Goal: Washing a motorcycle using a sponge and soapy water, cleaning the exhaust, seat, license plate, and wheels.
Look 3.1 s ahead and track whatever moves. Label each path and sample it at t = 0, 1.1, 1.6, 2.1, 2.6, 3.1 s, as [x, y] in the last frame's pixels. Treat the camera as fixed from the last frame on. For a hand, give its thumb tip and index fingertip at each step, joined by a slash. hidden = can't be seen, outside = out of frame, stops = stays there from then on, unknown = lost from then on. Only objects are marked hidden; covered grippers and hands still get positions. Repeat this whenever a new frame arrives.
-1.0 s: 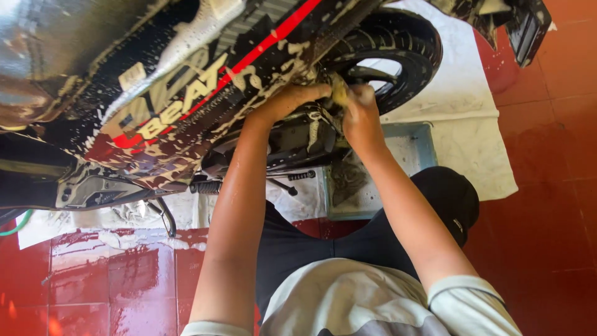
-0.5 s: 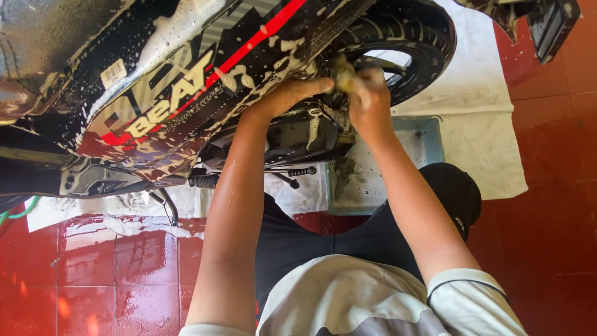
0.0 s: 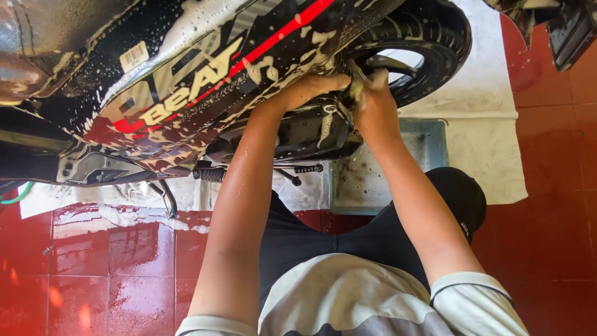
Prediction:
yellow soapy sponge: [359, 84] [363, 101] [367, 99] [358, 83] [345, 62] [345, 72]
left hand: [332, 91]/[343, 84] [351, 83]/[349, 72] [338, 58]/[346, 63] [304, 80]/[298, 69] [302, 78]/[300, 82] [331, 84]/[309, 106]
right hand: [366, 94]/[358, 92] [364, 100]/[360, 93] [368, 113]/[365, 106] [352, 64]/[356, 49] [350, 55]/[341, 34] [358, 71]/[358, 64]

